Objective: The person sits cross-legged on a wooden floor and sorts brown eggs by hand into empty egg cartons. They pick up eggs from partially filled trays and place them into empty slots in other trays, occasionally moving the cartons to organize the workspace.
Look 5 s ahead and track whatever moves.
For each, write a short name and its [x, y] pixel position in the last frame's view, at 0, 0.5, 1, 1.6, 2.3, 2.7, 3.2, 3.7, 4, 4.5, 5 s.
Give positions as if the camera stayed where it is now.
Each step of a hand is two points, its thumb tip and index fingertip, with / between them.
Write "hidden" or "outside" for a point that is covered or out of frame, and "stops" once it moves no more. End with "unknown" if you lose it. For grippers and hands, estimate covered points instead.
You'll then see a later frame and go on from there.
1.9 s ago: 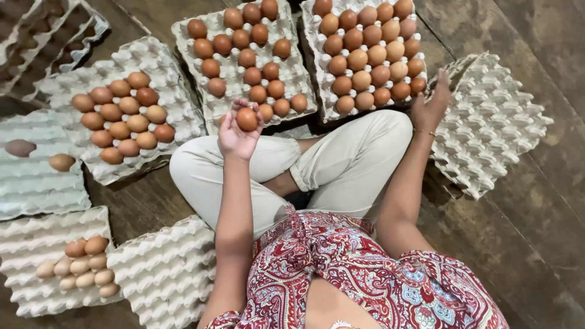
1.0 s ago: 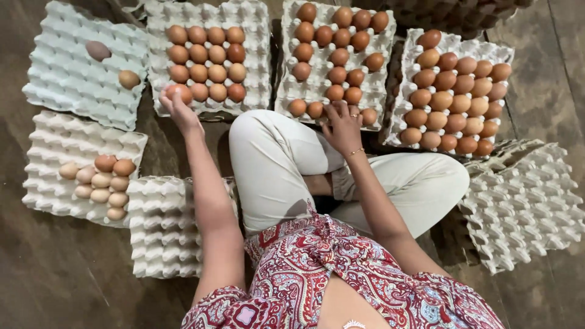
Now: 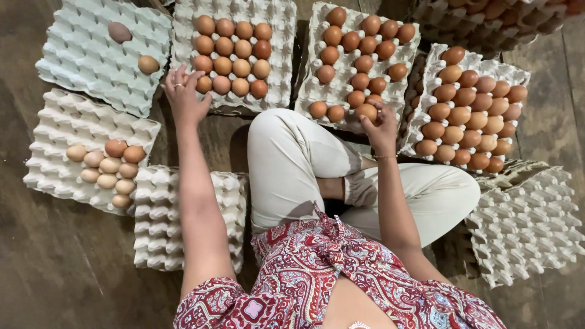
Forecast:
brown egg: [186, 84] [189, 84] [185, 83] [204, 88] stops
brown egg: [204, 84] [176, 67] [186, 64] [184, 64] [185, 83] stops
brown egg: [367, 112] [368, 115] [369, 115] [368, 117] [360, 102] [299, 89] [198, 58] [185, 66] stops
left hand: [209, 96]/[201, 75] [185, 71]/[165, 60] [193, 81]/[174, 82] [177, 67]/[162, 53] [193, 90]/[178, 76] [280, 102]/[264, 68] [210, 65]/[193, 49] [190, 73]/[181, 60] [190, 72]/[181, 62] [264, 80]/[270, 60] [268, 82]/[267, 68]
right hand: [362, 115]/[372, 100] [365, 115]/[373, 103] [367, 116]/[374, 104] [367, 115]/[378, 102] [359, 106]/[371, 92] [301, 94]/[305, 75] [337, 109]/[341, 95] [359, 130]/[358, 116] [364, 129]/[362, 113] [376, 120]/[384, 107] [375, 111]/[373, 101]

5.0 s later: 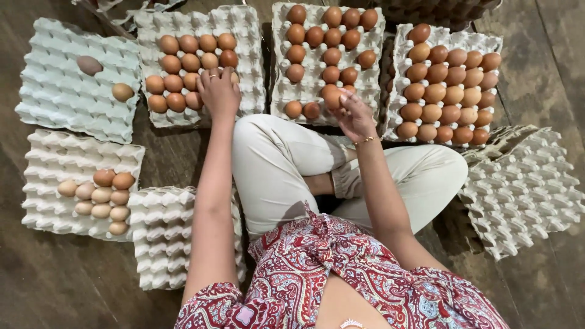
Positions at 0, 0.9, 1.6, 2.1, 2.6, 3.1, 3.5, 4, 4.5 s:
brown egg: [334, 97] hidden [243, 80] stops
pinkish brown egg: [294, 72] [294, 72] [291, 73] [243, 98] [248, 97] [248, 97] [248, 97] hidden hidden
brown egg: [295, 54] [295, 54] [295, 54] [295, 54] [295, 54] [291, 47] [289, 50] [239, 58] [241, 61]
left hand: [235, 86]/[230, 72] [245, 92]/[239, 66] [242, 90]/[240, 70] [224, 85]/[218, 64] [250, 90]/[247, 75] [248, 89]/[247, 72] [248, 89]/[248, 73] [248, 87]/[244, 73] [247, 89]/[247, 65]
right hand: [342, 96]/[339, 87] [245, 82]/[243, 75] [284, 74]/[298, 71] [251, 104]/[250, 95] [272, 70]/[270, 65] [286, 54]/[295, 36] [298, 43]/[293, 32] [239, 62]/[234, 52] [247, 60]/[242, 53]

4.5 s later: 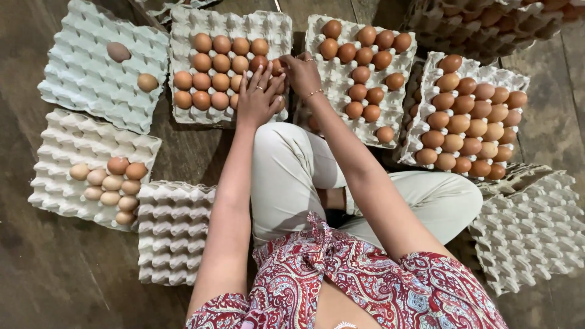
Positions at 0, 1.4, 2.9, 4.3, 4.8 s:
brown egg: [394, 80] [341, 66] [281, 55] stops
brown egg: [314, 122] [314, 122] [314, 122] [264, 71] [266, 29]
brown egg: [336, 125] [336, 125] [336, 125] [312, 80] [282, 31]
left hand: [281, 96]/[285, 73] [283, 97]/[286, 75] [312, 111]/[309, 92] [260, 69]/[257, 64] [272, 35]/[264, 22]
right hand: [283, 67]/[280, 59] [354, 70]/[350, 52] [386, 146]/[391, 141] [317, 79]/[317, 73] [282, 38]/[287, 22]

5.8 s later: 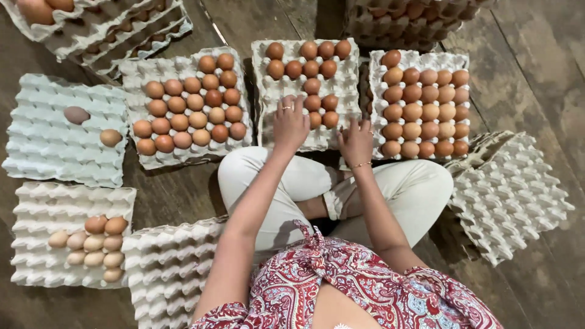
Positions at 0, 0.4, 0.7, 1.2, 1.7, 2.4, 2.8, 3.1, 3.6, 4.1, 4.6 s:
brown egg: [346, 133] [348, 134] [361, 140] [340, 141] [312, 135] [192, 104] [137, 110] stops
brown egg: [314, 120] [314, 120] [315, 121] [286, 136] [271, 146] [199, 128] [171, 115] [150, 105] [116, 90] [133, 93] [134, 91]
left hand: [306, 117]/[301, 98] [320, 134]/[315, 113] [319, 130]/[317, 113] [270, 125]/[288, 118] [257, 120]/[271, 139] [197, 105]/[188, 98] [140, 115]/[131, 106] [123, 106]/[130, 107] [123, 84]/[111, 84] [140, 97]/[118, 84] [162, 84]/[119, 63]
right hand: [338, 133]/[351, 119] [344, 137]/[354, 126] [358, 152]/[370, 130] [350, 139]/[343, 128] [319, 133]/[311, 118] [268, 125]/[271, 109] [272, 124]/[272, 110] stops

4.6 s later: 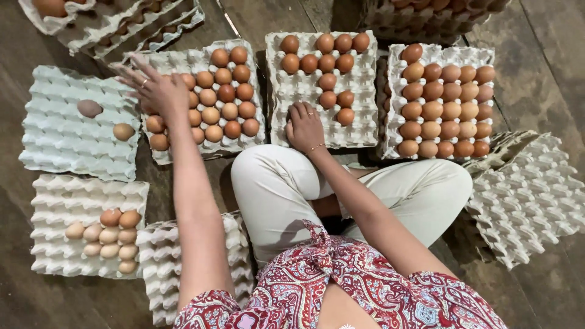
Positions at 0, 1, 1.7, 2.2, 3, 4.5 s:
brown egg: [327, 99] [315, 88] [228, 67] [201, 52] [207, 55] [207, 55]
brown egg: [291, 63] [291, 63] [291, 63] [291, 63] [292, 58] [181, 55]
left hand: [173, 78]/[130, 57] [310, 87]/[316, 72] [234, 67]/[221, 55] [206, 60]/[196, 45] [294, 54]/[279, 41] [187, 44]/[176, 51]
right hand: [288, 122]/[289, 107] [296, 112]/[300, 102] [287, 119]/[289, 105] [290, 119]/[291, 102] [291, 118]/[293, 105] [292, 122]/[292, 108]

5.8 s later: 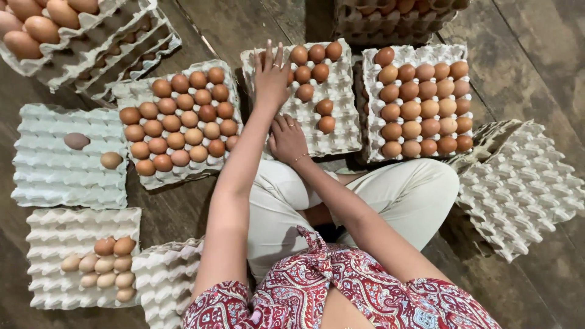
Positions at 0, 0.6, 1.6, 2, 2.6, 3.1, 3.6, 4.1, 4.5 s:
brown egg: [288, 77] [288, 72] [160, 83] [142, 91] stops
brown egg: [303, 74] [303, 74] [303, 74] [303, 74] [303, 74] [303, 74] [298, 67] [229, 89] [116, 91]
left hand: [283, 84]/[292, 57] [293, 86]/[287, 63] [165, 80]/[151, 72] [141, 91]/[136, 86] [256, 70]/[245, 50] [290, 71]/[283, 57] [294, 62]/[294, 53] [228, 85]/[223, 75] [127, 89]/[105, 85]

